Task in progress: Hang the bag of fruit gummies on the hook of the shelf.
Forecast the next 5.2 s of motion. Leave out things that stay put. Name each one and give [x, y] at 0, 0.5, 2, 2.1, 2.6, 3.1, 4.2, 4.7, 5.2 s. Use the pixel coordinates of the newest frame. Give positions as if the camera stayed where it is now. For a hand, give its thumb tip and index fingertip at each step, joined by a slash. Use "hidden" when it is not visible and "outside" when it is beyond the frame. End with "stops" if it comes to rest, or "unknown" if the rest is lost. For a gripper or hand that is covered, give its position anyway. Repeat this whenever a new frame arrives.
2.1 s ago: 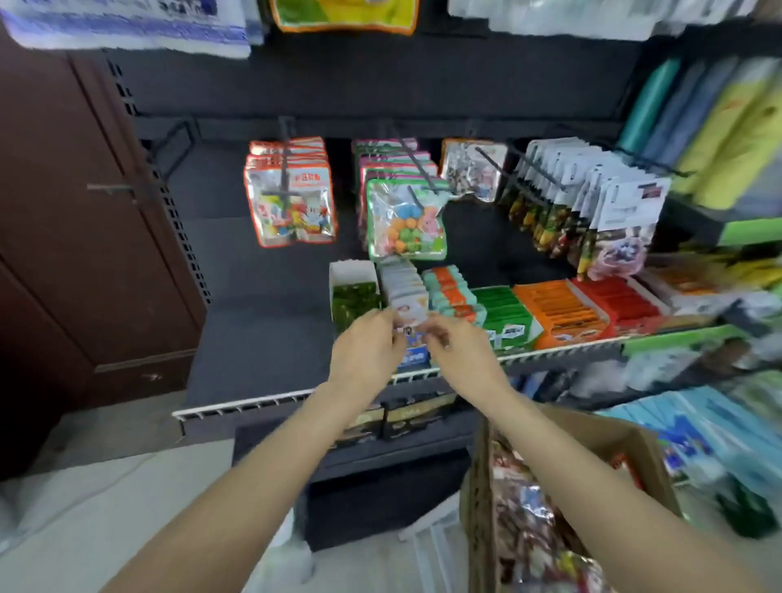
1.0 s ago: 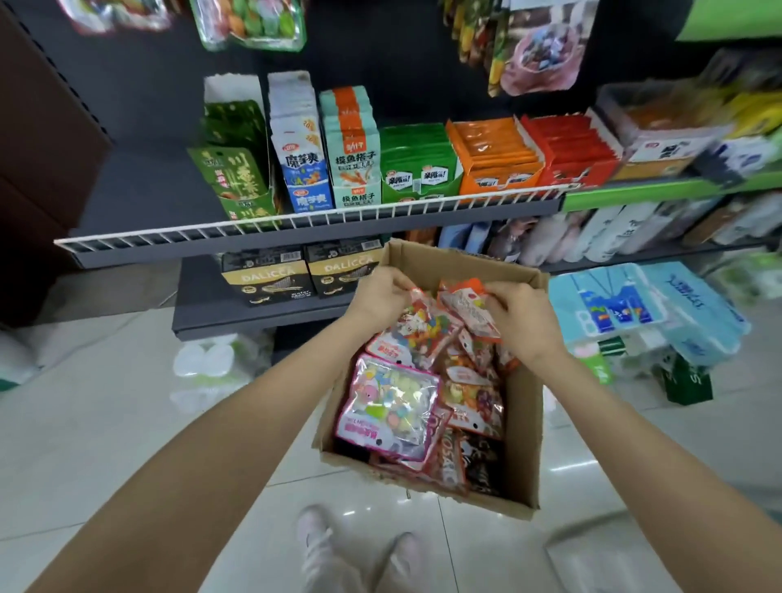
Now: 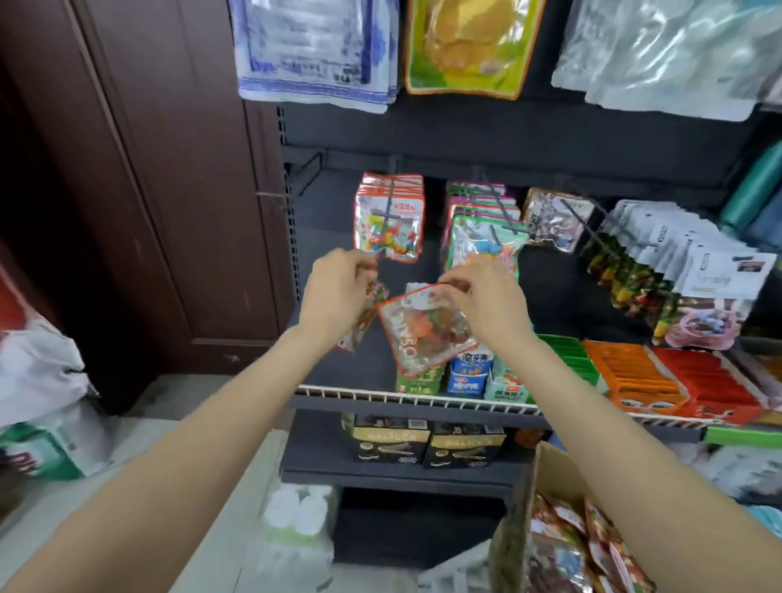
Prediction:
orange-edged bag of fruit gummies: [426, 330] [377, 265] [377, 218] [377, 218] [377, 218] [377, 218] hidden hidden hidden
orange-edged bag of jelly beans: [364, 315] [326, 264] [366, 282] [373, 283] [382, 273] [380, 262] [384, 231] stops
pink-edged bag of pastel candies: outside outside outside outside outside outside outside [559, 592] [537, 548]
left hand: [361, 269]/[374, 264] [310, 227]/[315, 222] [345, 261]/[339, 257] [347, 275]/[334, 248] [354, 242]/[367, 222] [350, 232]/[359, 208] [481, 404]/[482, 393] outside [541, 522]/[547, 546]
right hand: [436, 286]/[436, 285] [396, 226]/[395, 229] [386, 291]/[391, 282] [390, 278]/[388, 274] [396, 231]/[395, 231] [393, 223]/[393, 224] [514, 414]/[503, 401] outside outside

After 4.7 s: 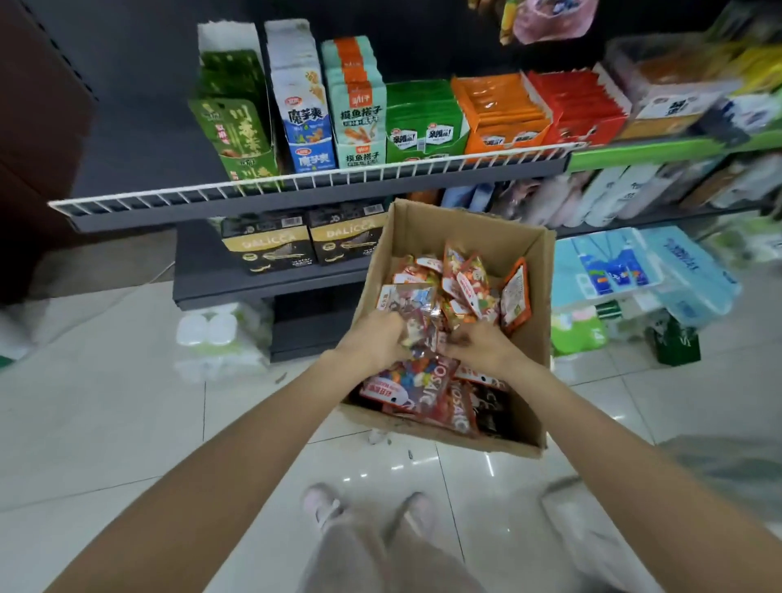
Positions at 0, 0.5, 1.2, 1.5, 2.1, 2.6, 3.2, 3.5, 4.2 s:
pink-edged bag of pastel candies: [409, 320] [368, 289] [250, 117] [17, 18] outside outside outside outside outside
orange-edged Mosaic candy bag: [413, 379] [414, 357] [318, 73] [165, 9] outside outside outside outside outside
left hand: [408, 350]/[397, 343] [355, 258]/[357, 276] [239, 52]/[257, 78] outside outside outside outside outside outside
right hand: [437, 346]/[454, 356] [434, 324]/[437, 326] [372, 101]/outside outside outside outside outside outside outside

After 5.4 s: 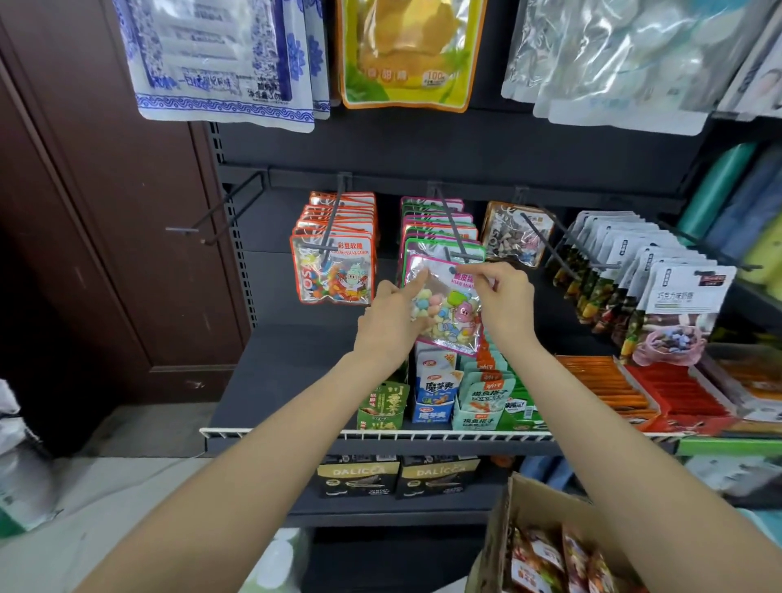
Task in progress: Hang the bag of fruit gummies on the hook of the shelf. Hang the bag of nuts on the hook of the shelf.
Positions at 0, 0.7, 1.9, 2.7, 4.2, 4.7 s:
pink-edged bag of pastel candies: [444, 304] [443, 288] hidden [439, 292] stops
brown-edged bag of nuts: hidden hidden outside outside outside [40, 216]
orange-edged bag of orange candies: hidden hidden [590, 574] [571, 501] [239, 278] [253, 219]
left hand: [429, 314]/[423, 262] [423, 314]/[420, 283] outside [544, 471]/[541, 460] [102, 223]/[117, 226] [148, 200]/[160, 205]
right hand: [477, 274]/[459, 263] [470, 314]/[475, 287] outside [621, 465]/[597, 461] [230, 240]/[228, 226] [257, 205]/[235, 211]

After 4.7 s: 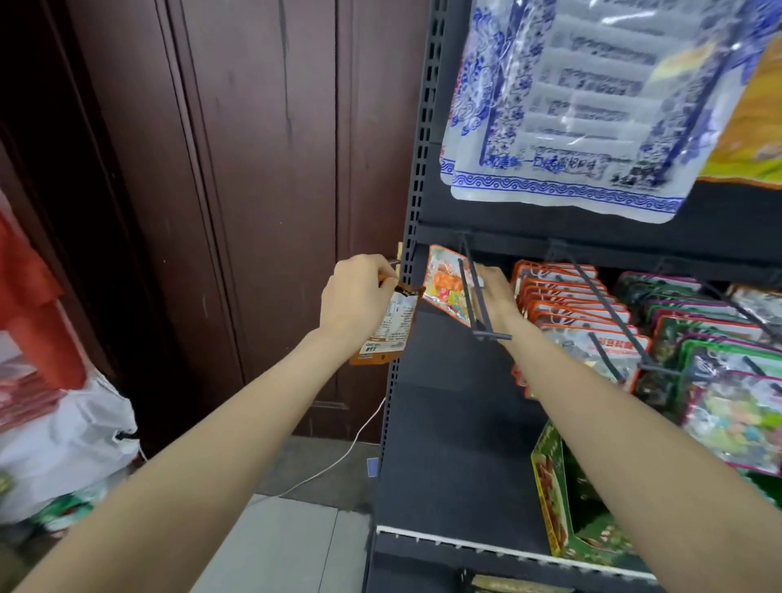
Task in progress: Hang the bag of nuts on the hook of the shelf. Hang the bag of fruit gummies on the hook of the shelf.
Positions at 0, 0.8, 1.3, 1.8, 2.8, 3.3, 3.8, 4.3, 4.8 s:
brown-edged bag of nuts: [389, 328] [592, 430] outside outside outside outside [781, 331] stops
left hand: [386, 273]/[394, 277] [519, 409]/[537, 442] outside outside outside outside outside outside outside
right hand: [470, 275]/[458, 284] [653, 483]/[640, 476] outside outside outside outside outside outside outside

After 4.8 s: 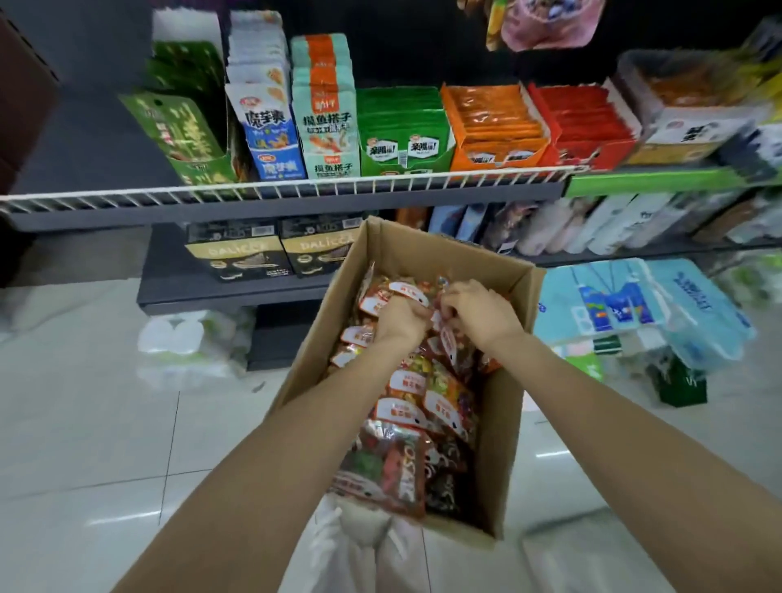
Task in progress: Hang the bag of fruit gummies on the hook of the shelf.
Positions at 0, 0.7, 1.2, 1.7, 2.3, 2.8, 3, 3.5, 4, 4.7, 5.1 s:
orange-edged bag of jelly beans: [455, 336] [295, 103] outside outside outside outside outside outside hidden hidden hidden
bag of purple and yellow candies: [409, 342] [229, 131] outside outside outside outside outside outside outside outside outside
left hand: [426, 320]/[428, 321] outside/[222, 5] outside outside outside outside outside outside outside [321, 255]/[332, 254] [399, 373]/[376, 372]
right hand: [452, 316]/[450, 317] [329, 24]/[319, 3] outside outside outside outside outside outside outside [368, 295]/[358, 294] [398, 409]/[423, 351]

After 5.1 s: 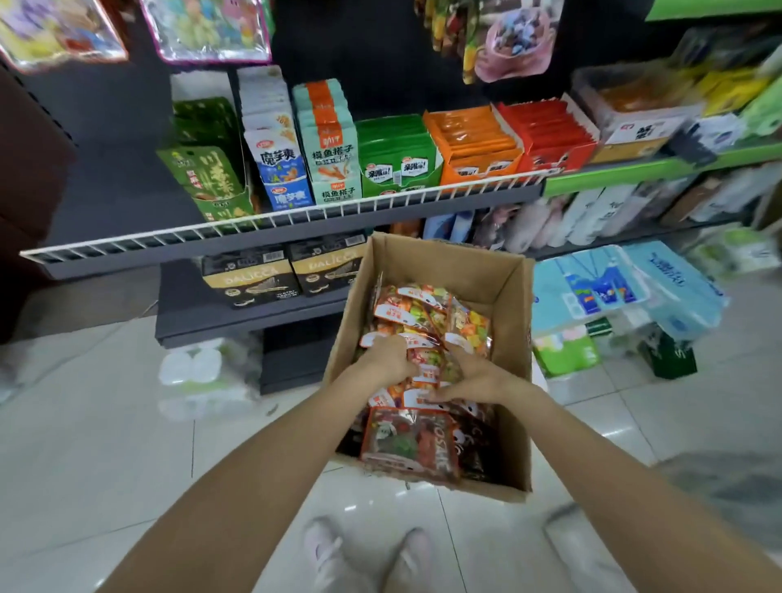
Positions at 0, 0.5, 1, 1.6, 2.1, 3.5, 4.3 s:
bag of red and orange candies: [468, 333] [475, 350] [440, 308] [218, 150] outside outside outside
bag of multicolored square candies: hidden [406, 346] [396, 327] [97, 133] outside outside outside
left hand: [421, 367]/[402, 367] [421, 367]/[404, 360] [390, 295]/[379, 303] [23, 45]/[73, 28] outside outside outside
right hand: [426, 396]/[439, 345] [486, 333]/[458, 334] [458, 292]/[439, 277] [221, 79]/[197, 63] outside outside outside

